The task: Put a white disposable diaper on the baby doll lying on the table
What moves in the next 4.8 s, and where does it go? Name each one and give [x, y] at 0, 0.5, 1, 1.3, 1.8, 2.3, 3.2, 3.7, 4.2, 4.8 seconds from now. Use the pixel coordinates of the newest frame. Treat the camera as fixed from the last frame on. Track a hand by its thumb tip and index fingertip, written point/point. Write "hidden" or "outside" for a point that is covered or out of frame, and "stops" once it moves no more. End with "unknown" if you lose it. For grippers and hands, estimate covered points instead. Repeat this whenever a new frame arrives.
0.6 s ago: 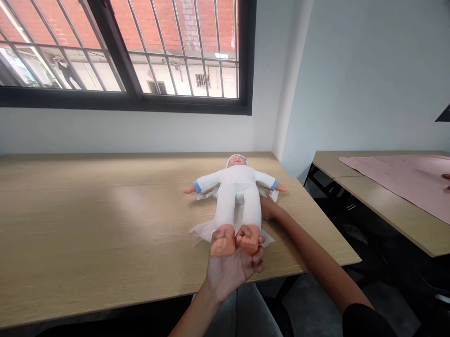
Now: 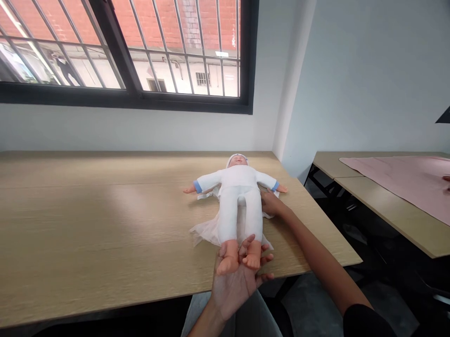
left hand: [229, 242]/[251, 240] [222, 266]/[249, 252] [255, 300]/[263, 297] [240, 190]/[240, 190] [235, 184]/[237, 189] [246, 188]/[250, 178] [242, 189]/[246, 179] [240, 200]/[245, 183] [235, 190]/[238, 193] [229, 187]/[236, 190]
right hand: [256, 205]/[252, 204] [259, 189]/[259, 190] [258, 188]/[257, 189] [256, 189]/[255, 188] [248, 186]/[247, 188] [252, 188]/[250, 184] [256, 187]/[249, 183] [257, 189]/[252, 192] [259, 188]/[253, 189] [255, 192]/[247, 189]

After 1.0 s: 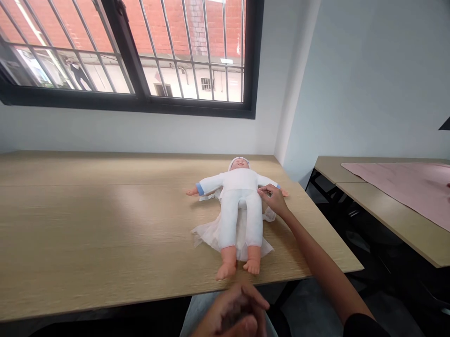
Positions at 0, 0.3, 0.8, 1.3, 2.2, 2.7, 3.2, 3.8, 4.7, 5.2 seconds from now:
left hand: [254, 300]/[262, 298] [241, 192]/[241, 192] [237, 187]/[239, 192] [248, 191]/[251, 181] [244, 191]/[248, 182] [242, 202]/[246, 186] [237, 193]/[239, 195] [231, 190]/[238, 193] [242, 195]/[239, 194] [220, 196]/[217, 196]
right hand: [260, 191]/[258, 192] [257, 192]/[256, 191] [250, 189]/[248, 191] [254, 191]/[251, 187] [258, 190]/[251, 186] [258, 192]/[253, 195] [260, 191]/[254, 192] [256, 195]/[249, 192] [247, 201]/[241, 192] [235, 198]/[215, 196]

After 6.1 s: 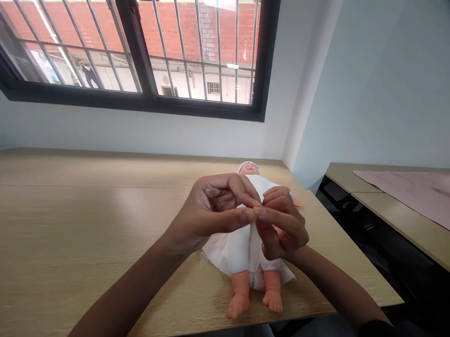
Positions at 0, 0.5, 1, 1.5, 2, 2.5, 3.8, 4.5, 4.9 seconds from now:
left hand: [258, 214]/[249, 217] [258, 222]/[251, 221] [257, 221]/[252, 221] [258, 223]/[248, 223] [262, 221]/[246, 220] [260, 226]/[247, 224] [257, 249]/[249, 238] [256, 252]/[246, 242] [252, 255]/[246, 248]
right hand: [264, 213]/[252, 215] [267, 218]/[253, 220] [266, 217]/[252, 222] [266, 219]/[251, 225] [264, 217]/[247, 220] [266, 219]/[251, 225] unknown

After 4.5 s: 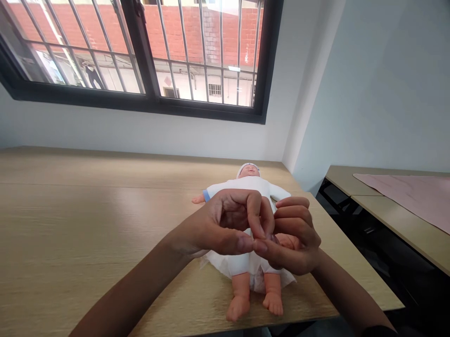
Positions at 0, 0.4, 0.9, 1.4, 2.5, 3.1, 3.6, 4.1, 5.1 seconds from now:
left hand: [259, 253]/[248, 243] [255, 256]/[249, 249] [256, 250]/[248, 245] [252, 264]/[247, 244] [254, 228]/[247, 212] [242, 180]/[235, 182] [256, 199]/[244, 206] [237, 200]/[239, 203] [241, 199]/[243, 205]

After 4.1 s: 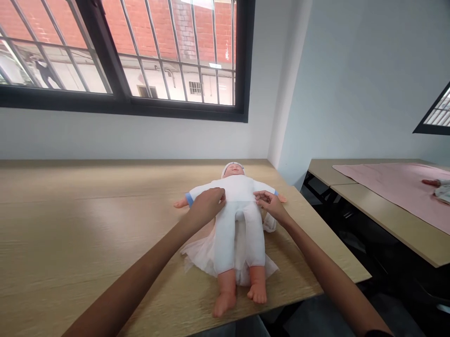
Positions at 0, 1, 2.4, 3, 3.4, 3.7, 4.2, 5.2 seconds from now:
white disposable diaper: [239, 240] [239, 240] [239, 240] [239, 240] [239, 240] [239, 240] [239, 240] [227, 244]
left hand: [220, 201]/[222, 204] [224, 199]/[227, 205] [240, 203]/[237, 200] [237, 198]/[237, 203] [241, 226]/[235, 194] [227, 235]/[236, 194] [224, 235]/[234, 194] [220, 237]/[234, 194]
right hand: [257, 201]/[254, 195] [254, 203]/[251, 193] [252, 201]/[249, 200] [251, 202]/[250, 201] [241, 229]/[251, 191] [264, 243]/[242, 223] [251, 243]/[244, 242] [244, 247]/[236, 248]

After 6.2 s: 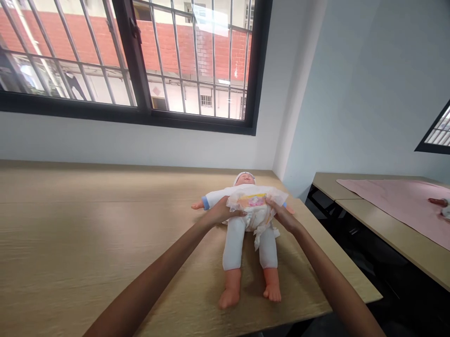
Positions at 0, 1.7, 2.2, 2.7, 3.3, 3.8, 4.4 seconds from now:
baby doll in white outfit: [249, 213] [249, 213] [249, 213] [255, 213] [256, 218] stops
white disposable diaper: [252, 208] [254, 211] [255, 207] [264, 208] [258, 212] [257, 216] [261, 217]
left hand: [248, 212]/[247, 201] [237, 204]/[236, 206] unknown

